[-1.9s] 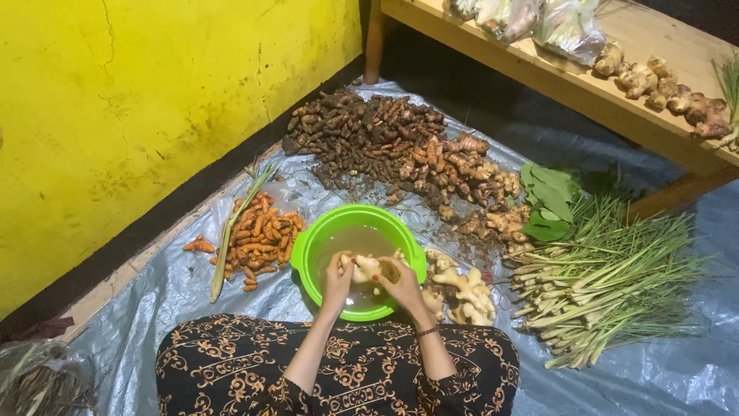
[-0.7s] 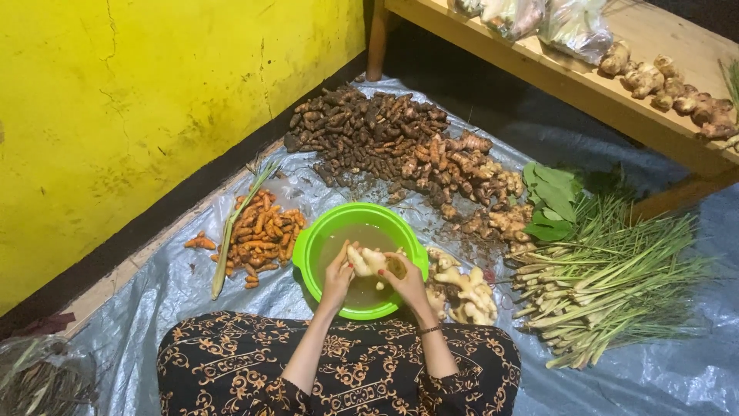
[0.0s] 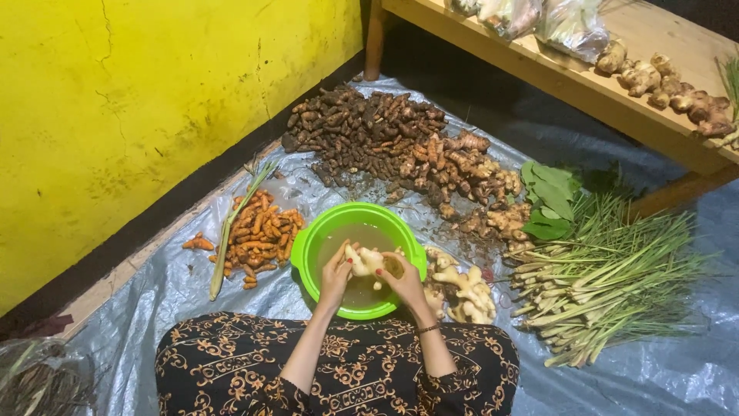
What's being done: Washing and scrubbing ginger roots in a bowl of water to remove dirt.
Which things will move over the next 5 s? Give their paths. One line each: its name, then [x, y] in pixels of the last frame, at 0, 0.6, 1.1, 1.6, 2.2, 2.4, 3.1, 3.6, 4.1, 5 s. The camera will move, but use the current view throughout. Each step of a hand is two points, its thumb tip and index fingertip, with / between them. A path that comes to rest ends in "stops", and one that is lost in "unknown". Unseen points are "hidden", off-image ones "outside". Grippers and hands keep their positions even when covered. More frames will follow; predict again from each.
left hand: [351, 261]/[346, 240] [348, 261]/[346, 240] [348, 265]/[346, 241] [343, 256]/[346, 245] [362, 256]/[356, 248] [357, 256]/[359, 251] [352, 265]/[360, 269] [360, 261]/[364, 263] [354, 256]/[357, 252] [378, 275]/[364, 257]
right hand: [376, 272]/[381, 254] [376, 272]/[380, 254] [377, 272]/[381, 255] [378, 269]/[383, 254] [382, 245]/[377, 243] [348, 263]/[351, 241] [357, 257]/[361, 236] [364, 246]/[361, 250] [380, 238]/[369, 239] [390, 229]/[385, 231]

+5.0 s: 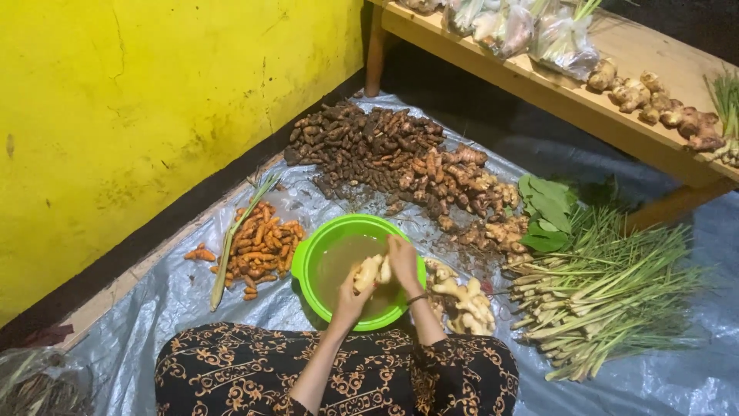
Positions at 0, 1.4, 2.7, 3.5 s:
large pale knobby ginger root: [371, 273] [350, 267] [383, 267] [457, 302]
left hand: [376, 284]/[362, 267] [360, 285]/[356, 272] [380, 294]/[379, 279] [363, 287]/[357, 276]
right hand: [388, 238]/[383, 240] [343, 259]/[348, 258] [379, 262]/[386, 253] [461, 295]/[460, 287]

